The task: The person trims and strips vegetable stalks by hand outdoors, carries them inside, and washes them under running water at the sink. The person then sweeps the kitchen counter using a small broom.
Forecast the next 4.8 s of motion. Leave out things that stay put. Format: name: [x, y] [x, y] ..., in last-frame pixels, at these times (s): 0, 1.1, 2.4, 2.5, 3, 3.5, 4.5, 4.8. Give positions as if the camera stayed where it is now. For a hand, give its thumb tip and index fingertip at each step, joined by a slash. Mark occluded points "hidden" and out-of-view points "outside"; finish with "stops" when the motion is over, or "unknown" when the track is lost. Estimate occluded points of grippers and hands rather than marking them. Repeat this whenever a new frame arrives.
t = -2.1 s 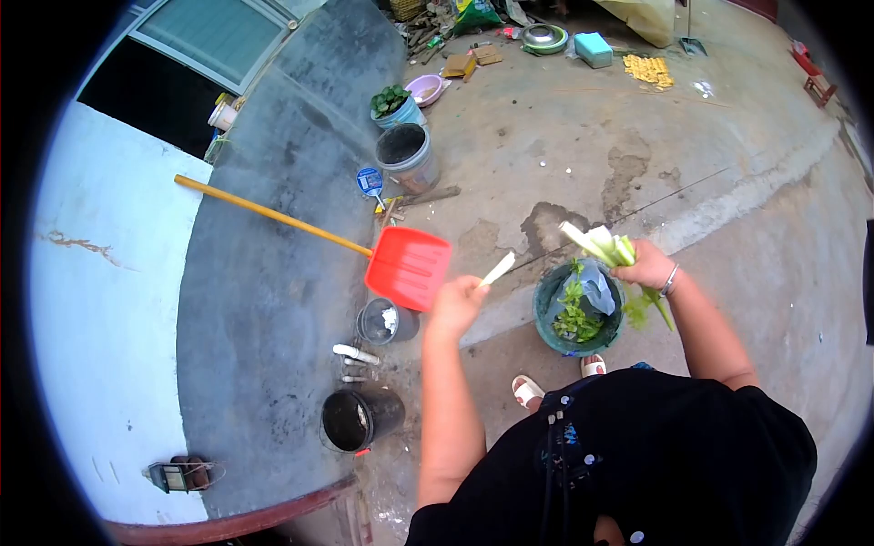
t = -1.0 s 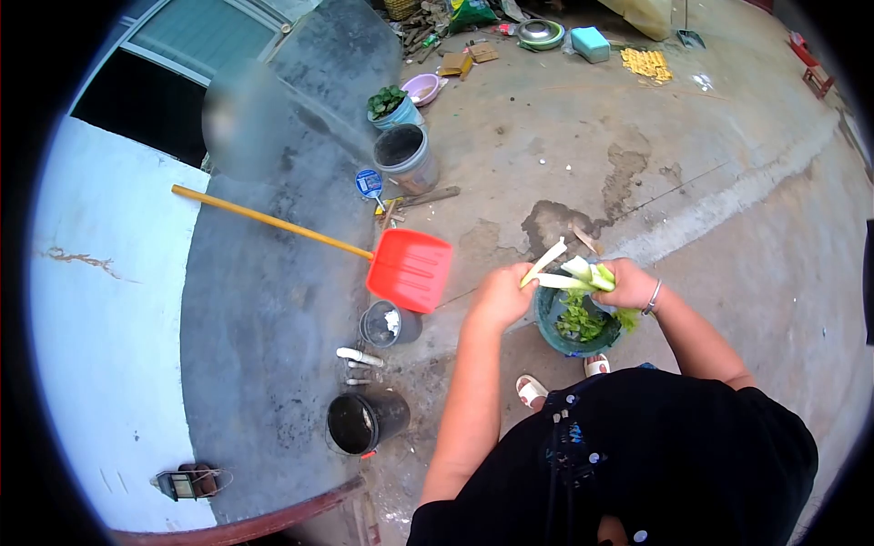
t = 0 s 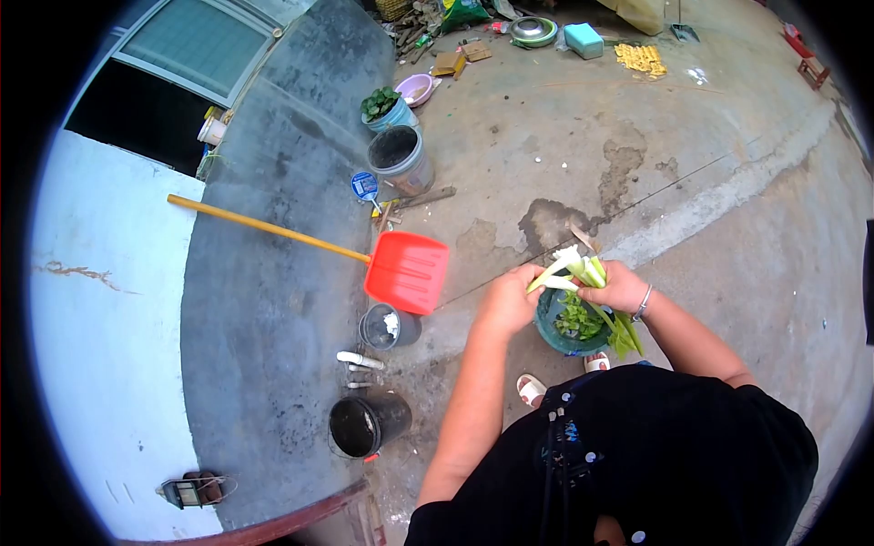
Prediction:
bunch of celery stalks: [587, 277] [579, 300] [681, 258] [657, 271] [576, 298] [524, 392] [496, 533] [568, 462]
short pale celery piece: [550, 270] [575, 293] hidden hidden hidden hidden hidden hidden
left hand: [541, 287]/[541, 276] [561, 300]/[552, 283] [580, 327]/[570, 293] [602, 332]/[593, 293] [551, 357]/[550, 350] [518, 419]/[521, 417] [503, 531]/[500, 526] [515, 505]/[508, 499]
right hand: [580, 295]/[578, 285] [571, 283]/[570, 278] [699, 222]/[690, 218] [671, 236]/[663, 234] [572, 277]/[568, 274] [512, 430]/[501, 418] [489, 523]/[466, 506] [591, 421]/[564, 408]

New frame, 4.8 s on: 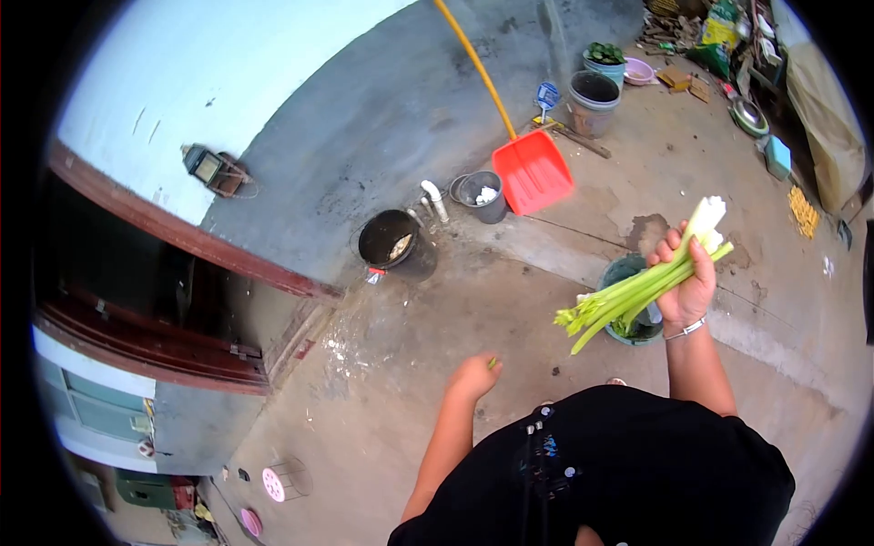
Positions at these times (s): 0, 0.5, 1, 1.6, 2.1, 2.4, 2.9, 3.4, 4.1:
bunch of celery stalks: [649, 283] [752, 266] [664, 264] [499, 358] [362, 397] [400, 339] [287, 364] [292, 375] hidden
left hand: [499, 366]/[495, 358] [664, 301]/[661, 274] [621, 315]/[608, 306] [472, 401]/[469, 393] [411, 483]/[414, 483] [407, 514]/[410, 513] [346, 474]/[351, 475] [299, 455]/[305, 459] [255, 381]/[260, 382]
right hand: [696, 241]/[682, 225] [791, 243]/[783, 231] [688, 216]/[675, 211] [485, 332]/[472, 327] [347, 385]/[346, 369] [380, 320]/[386, 316] [276, 358]/[279, 357] [293, 381]/[299, 373] [329, 331]/[340, 326]

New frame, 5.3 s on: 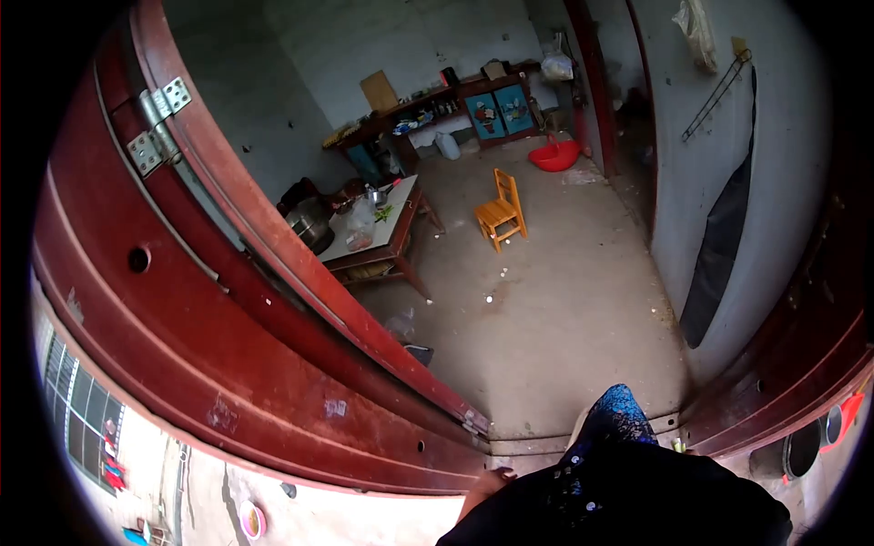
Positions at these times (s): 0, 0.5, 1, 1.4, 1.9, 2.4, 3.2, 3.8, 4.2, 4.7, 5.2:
bunch of celery stalks: [679, 446] [649, 371] [607, 290] [619, 291] [634, 292] [640, 296] [642, 201] [634, 207] [659, 193] [702, 178] [707, 175]
left hand: [516, 472]/[509, 468] [521, 392]/[517, 394] unknown
right hand: [665, 461]/[676, 458] [621, 401]/[624, 389] [595, 294]/[598, 288] [613, 313]/[609, 306] [617, 299]/[617, 294] [625, 299]/[633, 294] [633, 203]/[637, 202] [625, 205]/[633, 206] [650, 191]/[653, 198] [695, 173]/[701, 182] [700, 170]/[701, 176]

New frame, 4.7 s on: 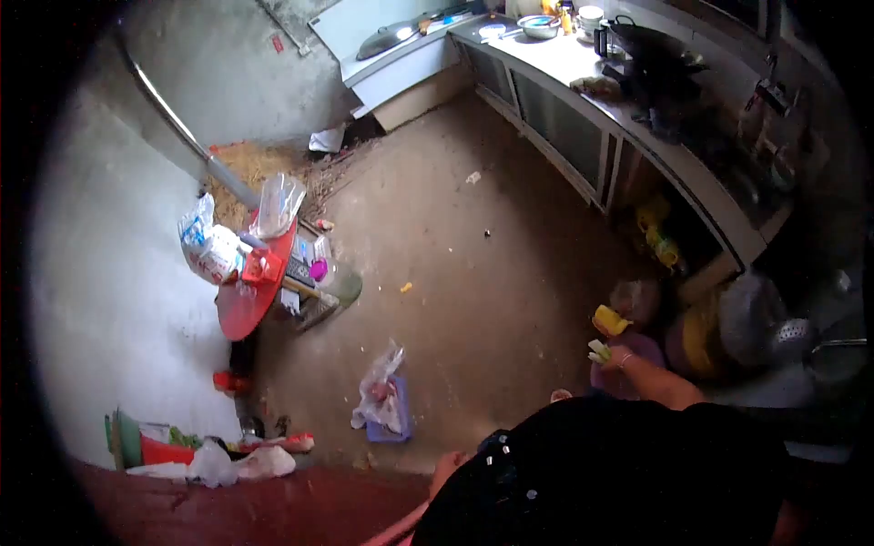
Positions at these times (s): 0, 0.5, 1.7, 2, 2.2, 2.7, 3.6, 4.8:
bunch of celery stalks: [599, 354] [608, 344] [658, 227] [678, 168] [687, 131] [712, 121] [736, 104] [737, 107]
left hand: [470, 453]/[466, 449] [427, 338]/[425, 336] [549, 189]/[547, 189] [603, 140]/[605, 139] [648, 112]/[657, 109] [686, 111]/[704, 102] [723, 102]/[726, 98] [728, 106]/[726, 104]
right hand: [600, 371]/[606, 358] [601, 359]/[607, 358] [652, 223]/[656, 228] [680, 159]/[682, 164] [697, 124]/[699, 129] [712, 121]/[713, 133] [777, 110]/[783, 117] [767, 141]/[769, 151]

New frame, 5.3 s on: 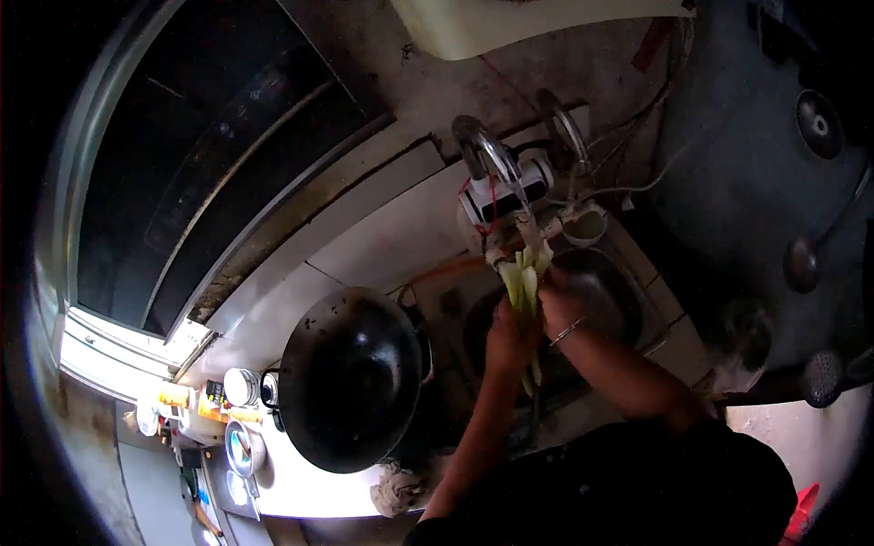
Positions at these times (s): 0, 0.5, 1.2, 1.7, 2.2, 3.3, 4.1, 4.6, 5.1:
bunch of celery stalks: [523, 289] [523, 298] [522, 307] [514, 306] [522, 306] [529, 308] [539, 291] [543, 291] [543, 285]
left hand: [538, 318]/[516, 299] [535, 321]/[524, 309] [536, 328]/[525, 318] [520, 321]/[503, 305] [526, 324]/[507, 304] [540, 324]/[530, 313] [538, 302]/[536, 299] [550, 297]/[549, 296] [550, 293]/[541, 288]
right hand: [535, 285]/[536, 275] [540, 276]/[541, 270] [541, 269]/[533, 274] [580, 281]/[561, 283] [575, 262]/[538, 265] [549, 269]/[543, 277] [547, 274]/[545, 263] [548, 255]/[546, 255] [550, 261]/[543, 262]

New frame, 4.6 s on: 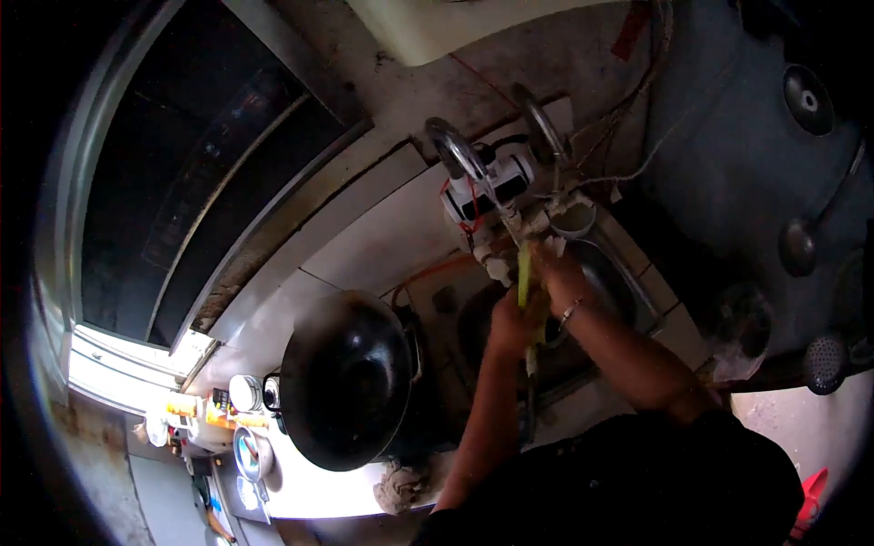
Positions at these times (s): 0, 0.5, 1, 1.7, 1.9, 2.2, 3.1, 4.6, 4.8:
bunch of celery stalks: [529, 287] [528, 280] [533, 284] [553, 284] [549, 289] stops
left hand: [534, 292]/[534, 291] [534, 288]/[526, 284] [530, 295]/[522, 296] [523, 293]/[509, 300] [528, 292]/[517, 296] [529, 296]/[518, 299] [524, 292]/[524, 289] [528, 286]/[526, 274] [523, 286]/[520, 275]
right hand: [531, 250]/[532, 250] [535, 256]/[529, 257] [541, 251]/[539, 243] [554, 257]/[554, 249] [544, 267]/[548, 259] [546, 277]/[541, 260] [540, 277]/[540, 270] [538, 283]/[538, 266] [546, 293]/[534, 279]

